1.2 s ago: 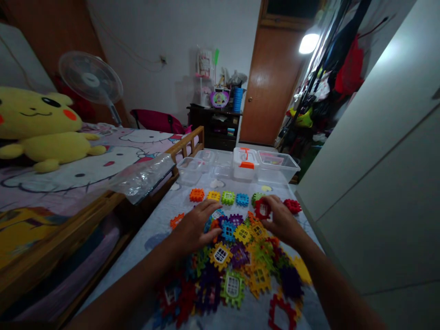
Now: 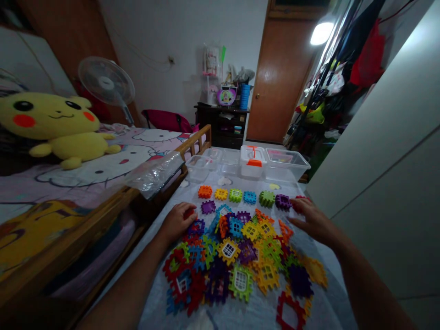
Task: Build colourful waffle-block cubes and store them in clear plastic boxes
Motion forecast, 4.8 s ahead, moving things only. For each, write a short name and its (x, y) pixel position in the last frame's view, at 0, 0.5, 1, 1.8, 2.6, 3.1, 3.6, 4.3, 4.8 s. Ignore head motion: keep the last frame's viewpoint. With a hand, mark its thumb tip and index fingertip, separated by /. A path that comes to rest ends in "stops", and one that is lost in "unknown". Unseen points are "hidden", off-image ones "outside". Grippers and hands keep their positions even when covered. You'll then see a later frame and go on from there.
orange waffle frame tile: (223, 225) (223, 225) (223, 226) (221, 227) (219, 223) (214, 227) (242, 234) (239, 226) (219, 227)
left hand: (198, 214)/(197, 211) (217, 230)/(219, 212) (231, 231)/(239, 222) (223, 230)/(232, 220) (218, 225)/(220, 226) (216, 239)/(221, 225) (240, 251)/(246, 234) (236, 242)/(243, 220) (212, 236)/(224, 226)
right hand: (290, 218)/(287, 201) (280, 223)/(277, 221) (280, 226)/(276, 222) (249, 246)/(239, 232) (263, 221)/(264, 214) (252, 231)/(248, 225) (282, 215)/(279, 212) (280, 223)/(276, 222) (280, 224)/(275, 223)

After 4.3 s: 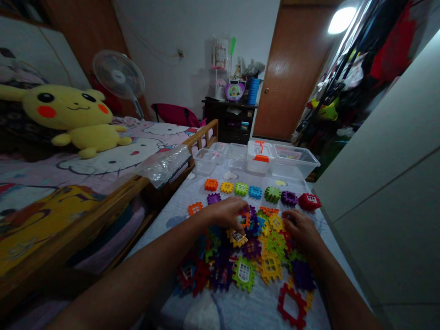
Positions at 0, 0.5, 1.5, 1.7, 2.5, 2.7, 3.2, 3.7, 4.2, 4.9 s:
orange waffle frame tile: (244, 218) (224, 219) (211, 182) stops
purple waffle window tile: (248, 211) (248, 211) (248, 211) (248, 211) (248, 211) (248, 211) (248, 211) (248, 211) (251, 211) (212, 201)
left hand: (240, 233)/(248, 213) (217, 226)/(229, 218) (208, 188)/(211, 178) (209, 188)/(213, 180) (213, 187)/(217, 175) (213, 203)/(216, 197) (212, 192)/(215, 193) (213, 197)/(218, 194) (246, 216)/(249, 210) (207, 200)/(212, 199)

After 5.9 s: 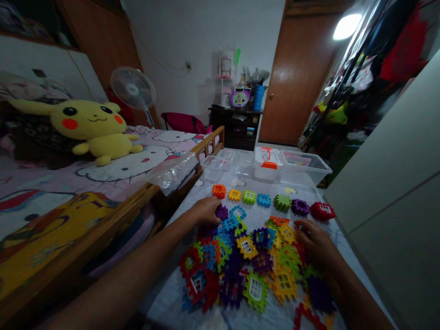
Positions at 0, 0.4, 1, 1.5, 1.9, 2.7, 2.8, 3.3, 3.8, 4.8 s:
purple waffle tile: (221, 213) (234, 212) (244, 220) (287, 202) (302, 201) (301, 205) stops
purple waffle window tile: (221, 211) (234, 211) (244, 219) (287, 201) (302, 200) (301, 204) stops
left hand: (220, 222)/(219, 211) (231, 222)/(236, 208) (237, 232)/(249, 210) (220, 215)/(221, 202) (213, 211)/(211, 207) (211, 212)/(211, 208) (211, 212)/(210, 208) (207, 242)/(214, 220) (209, 234)/(212, 222) (210, 229)/(214, 210)
right hand: (297, 229)/(293, 226) (267, 227)/(262, 208) (248, 232)/(240, 212) (285, 210)/(283, 197) (302, 209)/(300, 197) (266, 248)/(261, 229) (264, 242)/(261, 228) (267, 233)/(265, 233) (254, 242)/(248, 239) (265, 232)/(260, 223)

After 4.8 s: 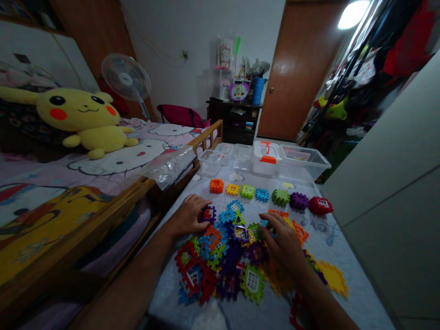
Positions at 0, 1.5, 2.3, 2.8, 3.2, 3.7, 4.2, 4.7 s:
dark blue waffle frame tile: (208, 214) (199, 190) stops
light blue tile with white window: (235, 207) (235, 207) (235, 207) (235, 207) (237, 207) (255, 216) (256, 222) (254, 222)
light blue four-pane waffle tile: hidden (269, 229) (269, 229) (269, 229) (269, 229) (275, 225) (266, 222) (253, 224)
left hand: (208, 223)/(212, 204) (199, 197)/(201, 187) (199, 197)/(203, 184) (228, 209)/(235, 206) (233, 210)/(236, 202) (248, 217)/(256, 214) (213, 210)/(216, 206) (206, 204)/(207, 202)
right hand: (263, 226)/(258, 217) (286, 220)/(280, 217) (276, 227)/(272, 218) (271, 238)/(267, 219) (270, 242)/(267, 222) (277, 235)/(272, 214) (271, 233)/(258, 213) (263, 235)/(245, 217)

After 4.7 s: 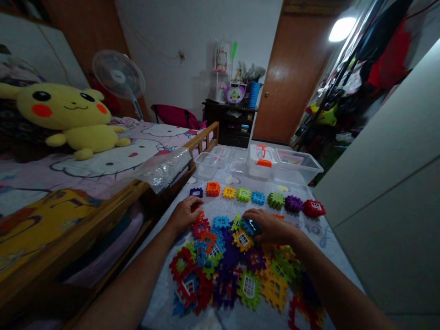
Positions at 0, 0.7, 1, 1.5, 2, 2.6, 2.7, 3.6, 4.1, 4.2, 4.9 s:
light blue tile with white window: (251, 225) (260, 193) (258, 193) stops
light blue four-pane waffle tile: (250, 227) (259, 194) (257, 195) (256, 196) hidden hidden hidden hidden hidden hidden hidden
red waffle tile with white window: (190, 285) (190, 285) (190, 285) (190, 285) (190, 285) (190, 285) (193, 284) (206, 256) (201, 251) (200, 250) (217, 222)
yellow waffle tile with white window: (243, 240) (243, 240) (243, 240) (243, 240) (243, 240) (243, 240) (243, 240) (247, 233) (249, 220) stops
left hand: (202, 208)/(204, 205) (202, 208)/(203, 206) (202, 208)/(203, 206) (202, 208)/(204, 206) (203, 209)/(205, 207) (205, 269)/(212, 225) (192, 309)/(207, 233) (214, 280)/(218, 228) (205, 274)/(206, 227) (202, 261)/(206, 239) (218, 220)/(217, 213)
right hand: (259, 239)/(241, 220) (262, 201)/(261, 191) (257, 203)/(258, 193) (258, 204)/(257, 195) (276, 220)/(274, 205) (279, 234)/(276, 224) (280, 232)/(277, 224) (235, 316)/(227, 259) (239, 268)/(235, 245) (238, 268)/(236, 244) (217, 261)/(217, 262)

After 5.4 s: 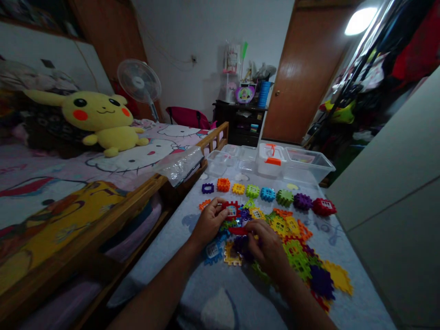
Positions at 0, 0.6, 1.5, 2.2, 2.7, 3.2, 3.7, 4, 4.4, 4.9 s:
solid red waffle tile: (239, 230) (247, 228) (248, 229) (264, 228) (329, 202) stops
red waffle tile with white window: (230, 210) (243, 225) hidden hidden hidden hidden hidden hidden hidden hidden
left hand: (232, 209)/(229, 206) (247, 225)/(249, 218) (225, 214)/(228, 207) (209, 210)/(211, 208) (212, 212)/(215, 209) (210, 209)/(213, 201) (221, 207)/(223, 206) (212, 199)/(212, 198) (212, 202)/(213, 201) (215, 205)/(215, 204)
right hand: (250, 234)/(244, 235) (257, 223)/(253, 224) (246, 238)/(247, 218) (263, 238)/(260, 215) (331, 208)/(328, 197) (326, 208)/(327, 191) (291, 227)/(286, 219) (296, 218)/(291, 210) (291, 220)/(287, 213) (277, 227)/(276, 217)

